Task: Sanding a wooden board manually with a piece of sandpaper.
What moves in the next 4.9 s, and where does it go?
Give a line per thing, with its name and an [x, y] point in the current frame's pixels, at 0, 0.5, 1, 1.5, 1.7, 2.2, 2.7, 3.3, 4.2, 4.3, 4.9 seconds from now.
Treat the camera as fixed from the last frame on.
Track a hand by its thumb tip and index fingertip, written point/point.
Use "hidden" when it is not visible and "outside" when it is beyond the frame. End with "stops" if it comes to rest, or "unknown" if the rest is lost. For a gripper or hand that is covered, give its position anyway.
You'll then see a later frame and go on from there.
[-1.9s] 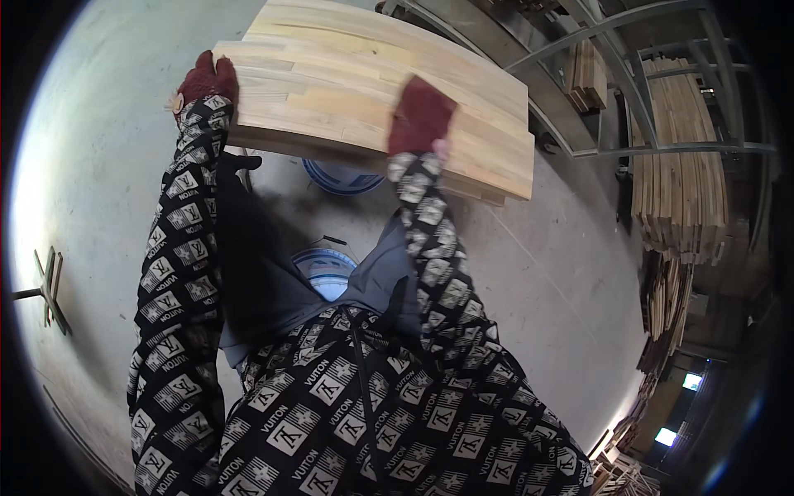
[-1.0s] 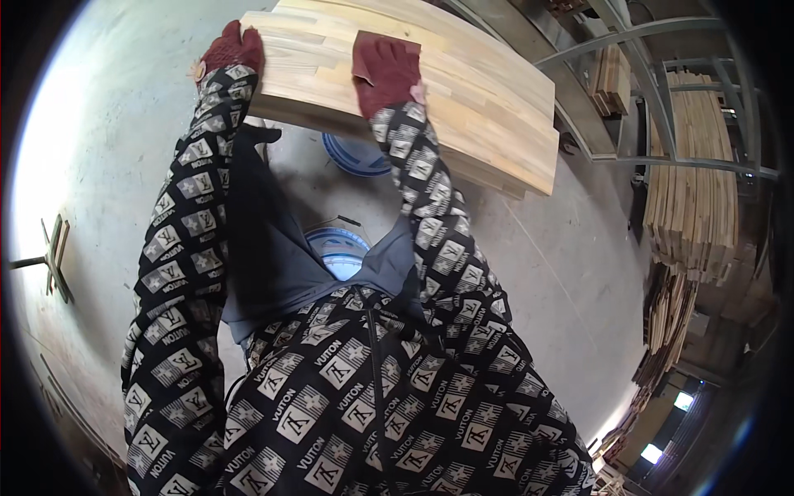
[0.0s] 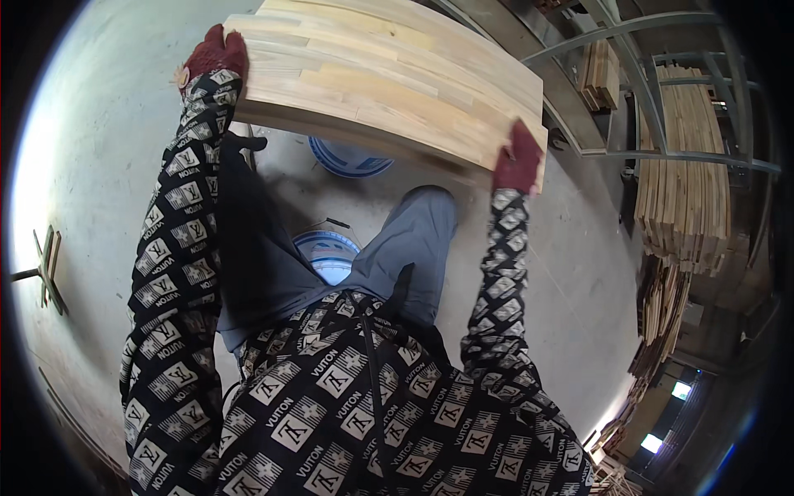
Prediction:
reddish-brown sandpaper sheet: [522, 148] [380, 101] [497, 133] [525, 150] [516, 143] [489, 136] [366, 100] [475, 127] [356, 63] [373, 68] [429, 79]
right hand: [507, 144]/[517, 121] [358, 127]/[362, 92] [471, 127]/[490, 108] [511, 147]/[519, 127] [503, 135]/[519, 118] [470, 140]/[479, 115] [341, 125]/[346, 88] [458, 137]/[470, 106] [337, 75]/[344, 46] [354, 75]/[358, 47] [407, 89]/[423, 66]

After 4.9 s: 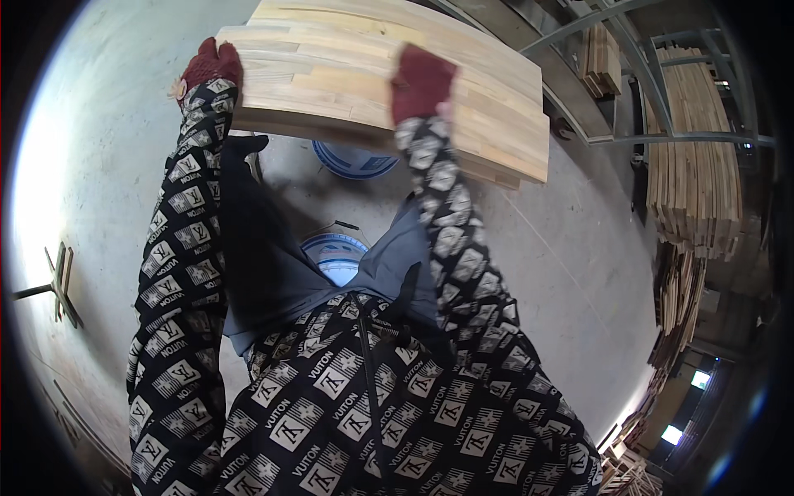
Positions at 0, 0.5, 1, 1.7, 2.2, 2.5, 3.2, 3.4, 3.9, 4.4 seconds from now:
reddish-brown sandpaper sheet: [424, 74] [545, 130] [428, 111] [407, 101] [452, 86] [407, 98] [346, 77] [478, 95] [359, 92] [535, 138]
right hand: [404, 87]/[417, 63] [527, 126]/[541, 111] [406, 126]/[416, 99] [386, 111]/[396, 77] [418, 91]/[433, 69] [382, 121]/[384, 85] [320, 105]/[325, 73] [451, 102]/[461, 76] [349, 117]/[356, 82] [507, 126]/[521, 113]

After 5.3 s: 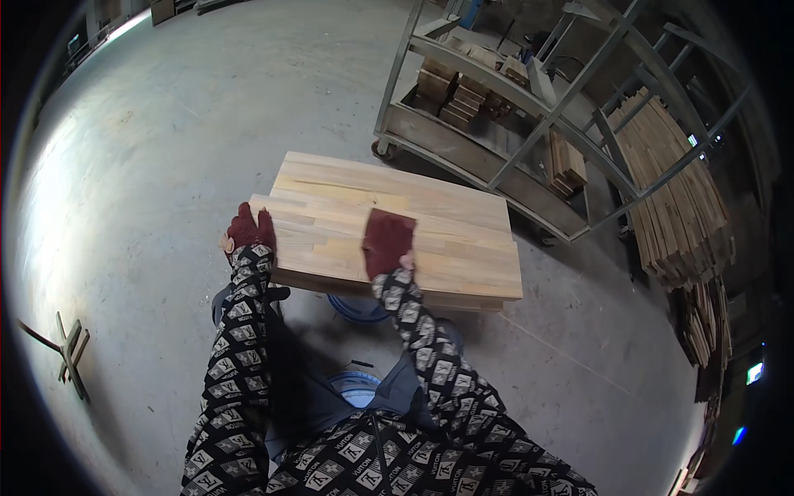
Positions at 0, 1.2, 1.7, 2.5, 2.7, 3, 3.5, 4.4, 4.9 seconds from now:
reddish-brown sandpaper sheet: [390, 233] [350, 261] [406, 239] [419, 242] [348, 225] [276, 207] [318, 235] [255, 211] [308, 229]
left hand: [266, 212]/[246, 204] [352, 296]/[369, 265] [425, 263]/[428, 242] [437, 261]/[439, 243] [360, 247]/[368, 228] [299, 207]/[299, 198] [330, 262]/[331, 232] [272, 222]/[269, 204] [314, 246]/[321, 232]
right hand: [362, 248]/[375, 228] [437, 233]/[449, 218] stops

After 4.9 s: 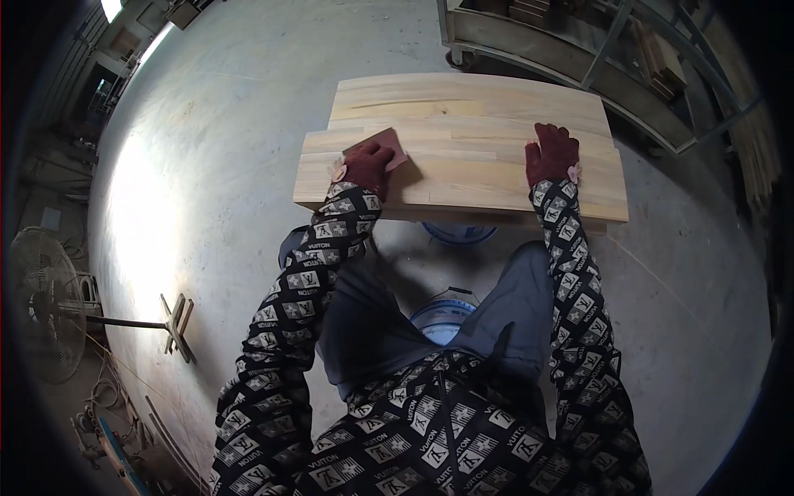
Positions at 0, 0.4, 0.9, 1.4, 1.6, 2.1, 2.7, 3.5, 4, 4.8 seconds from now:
reddish-brown sandpaper sheet: [376, 154] [417, 132] [312, 151] [468, 154] [319, 172] [490, 186] [467, 165] [497, 146] [308, 163] [324, 191]
left hand: [385, 171]/[390, 154] [433, 148]/[428, 127] [332, 150]/[326, 142] [487, 178]/[491, 148] [339, 175]/[331, 155] [503, 221]/[512, 185] [490, 186]/[487, 152] [524, 168]/[518, 142] [326, 164]/[318, 147] [350, 191]/[337, 169]

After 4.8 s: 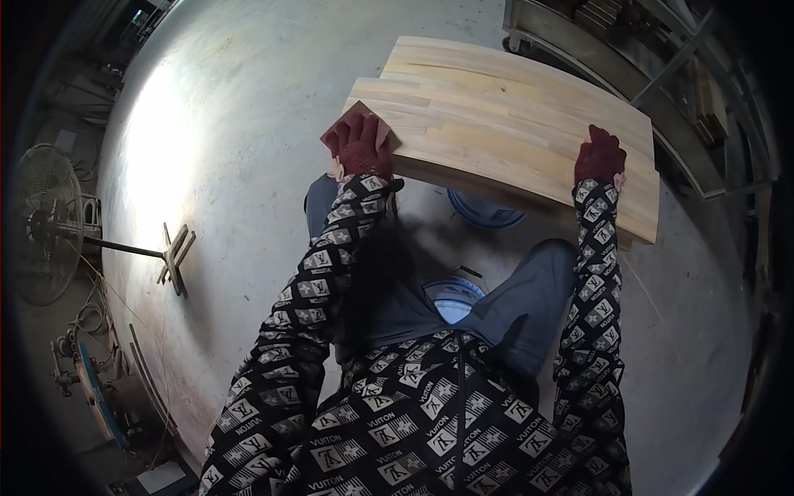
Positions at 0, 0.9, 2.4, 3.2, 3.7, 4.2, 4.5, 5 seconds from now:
reddish-brown sandpaper sheet: [360, 134] [448, 104] [436, 130] [459, 136] [550, 150] [633, 159] [503, 107] [640, 166]
left hand: [387, 140]/[378, 115] [474, 123]/[468, 93] [363, 92]/[349, 98] [365, 79]/[352, 90] [365, 80]/[352, 91] [363, 84]/[353, 94] [365, 86]/[353, 96] [408, 182]/[396, 151]
right hand: [588, 142]/[592, 126] [586, 143]/[591, 129] [417, 149]/[416, 123] [447, 162]/[450, 129] [530, 166]/[545, 134] [610, 160]/[615, 134] [494, 125]/[497, 98] [612, 166]/[623, 143]

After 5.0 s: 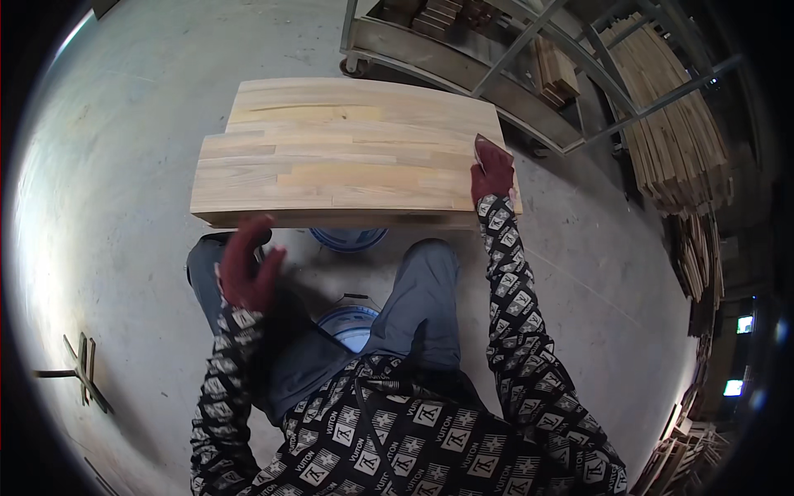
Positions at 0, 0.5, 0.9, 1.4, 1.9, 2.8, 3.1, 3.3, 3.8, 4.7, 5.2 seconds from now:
reddish-brown sandpaper sheet: [494, 157] [348, 168] [462, 163] [368, 166] [287, 179] [412, 145] [494, 159] [333, 163] [512, 181] [433, 147] [498, 164]
left hand: [277, 247]/[258, 219] outside/[477, 483] [459, 486]/[463, 469] [466, 486]/[472, 468] [461, 477]/[464, 456] [229, 150]/[204, 144] [229, 149]/[203, 143] stops
right hand: [467, 165]/[473, 142] [343, 196]/[334, 167] [436, 166]/[445, 149] [345, 186]/[346, 161] [276, 219]/[273, 191] [398, 163]/[393, 138] [473, 163]/[482, 139] [336, 188]/[335, 151] [494, 186]/[498, 164] [426, 161]/[433, 139] [482, 169]/[481, 149]

